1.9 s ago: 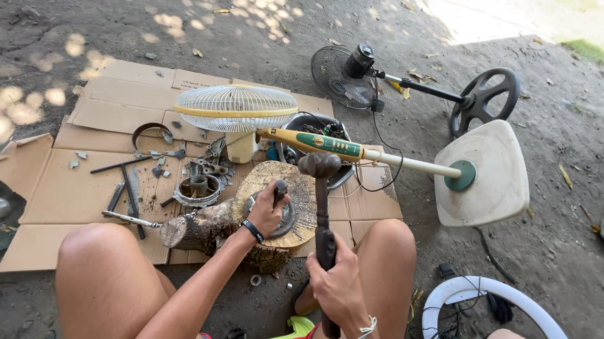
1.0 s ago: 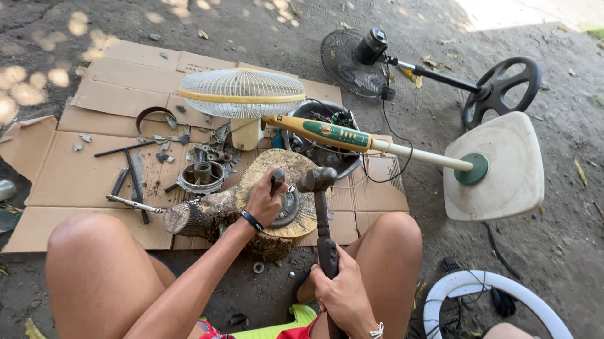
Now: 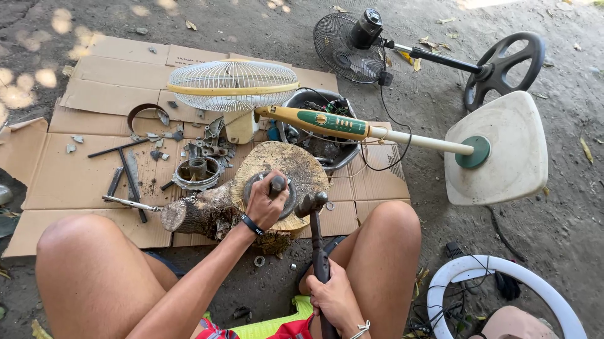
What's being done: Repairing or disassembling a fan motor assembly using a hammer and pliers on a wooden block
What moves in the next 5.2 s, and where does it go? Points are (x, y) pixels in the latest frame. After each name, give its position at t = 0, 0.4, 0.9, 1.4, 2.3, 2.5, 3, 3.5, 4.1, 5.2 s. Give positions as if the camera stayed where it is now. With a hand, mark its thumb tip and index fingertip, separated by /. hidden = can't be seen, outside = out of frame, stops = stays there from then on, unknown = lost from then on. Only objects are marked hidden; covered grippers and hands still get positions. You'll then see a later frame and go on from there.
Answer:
ball-peen hammer: (318, 247) (320, 246) (334, 236) (317, 243) (317, 247) (316, 251) (309, 250) (303, 254) (303, 252) (297, 254)
dark-handled screwdriver: (277, 186) (271, 191) (280, 193) (285, 194) (266, 157) (282, 162) (254, 188) (227, 221) (236, 205) (257, 166)
small silver metal fitting: hidden hidden hidden hidden (292, 182) (292, 182) (292, 185) (277, 195) stops
left hand: (285, 189)/(285, 188) (289, 196)/(284, 203) (295, 204)/(290, 208) (298, 207)/(294, 210) (285, 149)/(278, 160) (285, 163)/(285, 157) (279, 189)/(274, 182) (276, 206)/(256, 203) (272, 200)/(260, 188) (275, 160)/(260, 174)
right hand: (312, 280)/(315, 279) (313, 282)/(317, 280) (321, 281)/(319, 271) (312, 287)/(312, 283) (309, 281)/(311, 280) (307, 280)/(309, 279) (300, 285)/(303, 280) (295, 285)/(298, 285) stops

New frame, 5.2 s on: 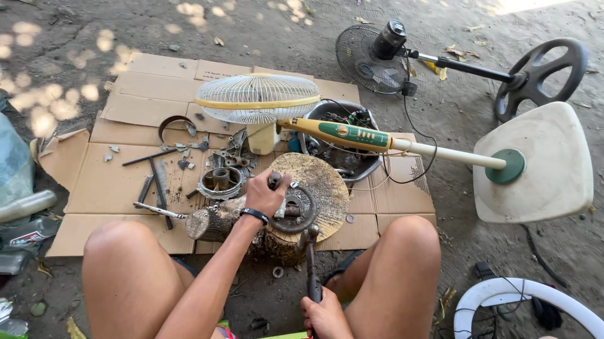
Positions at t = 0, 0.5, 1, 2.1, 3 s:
ball-peen hammer: (311, 269) (310, 273) (309, 274) (344, 246) (356, 233)
dark-handled screwdriver: (274, 181) (283, 173) (291, 177) (299, 175) (303, 180)
left hand: (291, 175)/(276, 188) (300, 170)/(296, 171) (309, 176)/(305, 176) (304, 184)/(305, 173) (309, 184)/(308, 175)
right hand: (307, 303)/(309, 303) (304, 304)/(307, 307) (302, 306)/(307, 307) (331, 286)/(333, 280) (347, 267)/(350, 267)

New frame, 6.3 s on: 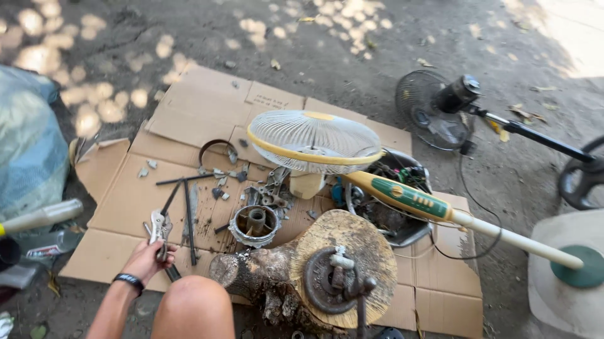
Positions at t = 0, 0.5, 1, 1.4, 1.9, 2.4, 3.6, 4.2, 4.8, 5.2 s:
ball-peen hammer: hidden (392, 318) (380, 311) outside stops
silver locking pliers: (159, 233) (287, 225) (347, 292) (344, 292) (332, 287) (333, 277) (318, 247) (343, 282) (348, 291) (347, 285)
flat dark steel chisel bar: (171, 198) (289, 137) (382, 248) (358, 239) (371, 264) (371, 264) (383, 235) (453, 325) (446, 326) (442, 329)
left hand: (157, 241)/(164, 243) (267, 224)/(284, 237) (340, 304)/(345, 307) (339, 299)/(344, 303) (325, 295)/(323, 309) (328, 289)/(331, 283) (314, 291)/(319, 246) (332, 309)/(339, 291) (335, 316)/(340, 288) (337, 317)/(337, 289)

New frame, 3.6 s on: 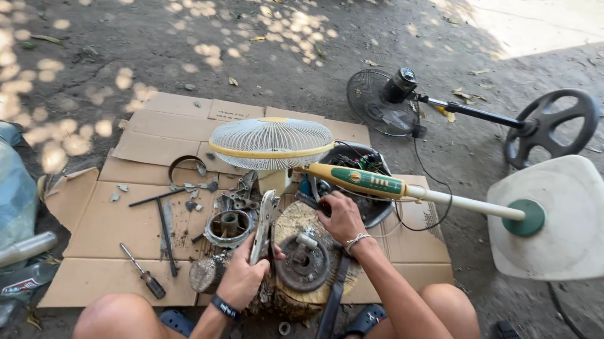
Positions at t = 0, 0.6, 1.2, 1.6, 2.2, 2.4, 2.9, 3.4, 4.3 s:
silver locking pliers: (263, 226) (286, 250) (293, 257) (293, 254) (290, 254) (293, 255) (293, 253) (293, 250) (278, 243)
flat dark steel chisel bar: (311, 202) (345, 251) (342, 253) (340, 256) (336, 258) (335, 253) (335, 253) (332, 249) (304, 221)
left hand: (265, 264)/(267, 226) (282, 276)/(287, 260) (288, 283)/(290, 258) (290, 284)/(289, 260) (296, 272)/(282, 279) (304, 274)/(284, 278) (299, 268)/(288, 274) (300, 260)/(285, 274) (289, 257)/(306, 263)
right hand: (320, 212)/(322, 204) (329, 251)/(332, 235) (327, 255)/(330, 239) (326, 255)/(328, 239) (324, 257)/(326, 241) (324, 253)/(325, 239) (325, 252)/(327, 236) (323, 247)/(325, 235) (281, 290)/(286, 277)

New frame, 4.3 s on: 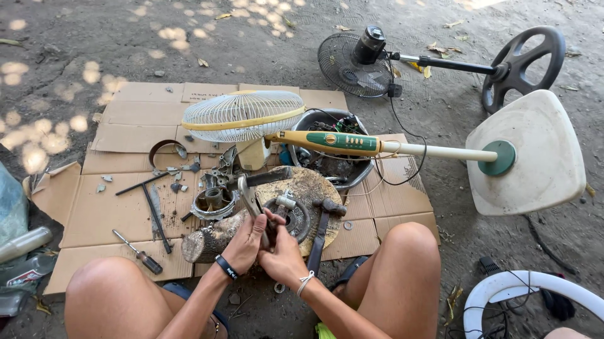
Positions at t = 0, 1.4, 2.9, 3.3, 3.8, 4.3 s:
ball-peen hammer: (320, 237) (320, 237) (320, 237) (314, 255) (314, 243) (319, 241)
flat dark steel chisel bar: (267, 177) (249, 191) (253, 191) (258, 194) (265, 191) (261, 197)
left hand: (262, 216)/(282, 223) (266, 218)/(262, 208) (260, 217)/(248, 217) (259, 225)/(256, 233) (259, 235)/(254, 237) (244, 239)/(244, 230)
right hand: (260, 250)/(265, 239) (259, 235)/(268, 223) (292, 254)/(304, 237) (304, 236)/(320, 230) (301, 253)/(327, 236) (300, 255)/(322, 240)

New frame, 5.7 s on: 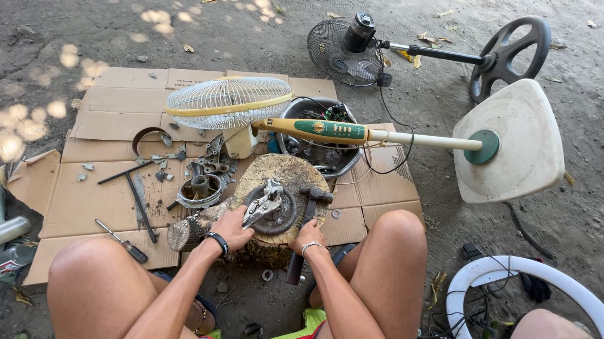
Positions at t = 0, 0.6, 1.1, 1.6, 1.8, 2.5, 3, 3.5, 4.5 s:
ball-peen hammer: (307, 226) (308, 232) (308, 232) (307, 227) (308, 227) (311, 214) (305, 245) (309, 245) (306, 237)
silver locking pliers: (261, 207) (243, 198) (250, 204) (264, 210) (265, 212) (268, 218) (266, 212) (270, 212) (267, 202)
flat dark steel chisel bar: (273, 187) (254, 177) (262, 185) (275, 194) (274, 196) (276, 200) (274, 198) (280, 195) (274, 187)
small silver metal fitting: (277, 189) (277, 189) (277, 189) (277, 189) (277, 189) (249, 210) (258, 202) hidden hidden
left hand: (246, 231)/(247, 217) (237, 223)/(234, 208) (241, 227)/(240, 214) (254, 235)/(250, 223) (256, 238)/(252, 229) (254, 236)/(255, 233) (260, 238)/(249, 230) (252, 238)/(252, 230) (246, 227)/(246, 218)
right hand: (291, 244)/(312, 229) (275, 211)/(287, 206) (280, 222)/(281, 201) (293, 232)/(317, 224) (295, 236)/(318, 225) (298, 211)/(307, 201) (302, 244)/(300, 255) (303, 241)/(301, 250) (297, 233)/(295, 240)

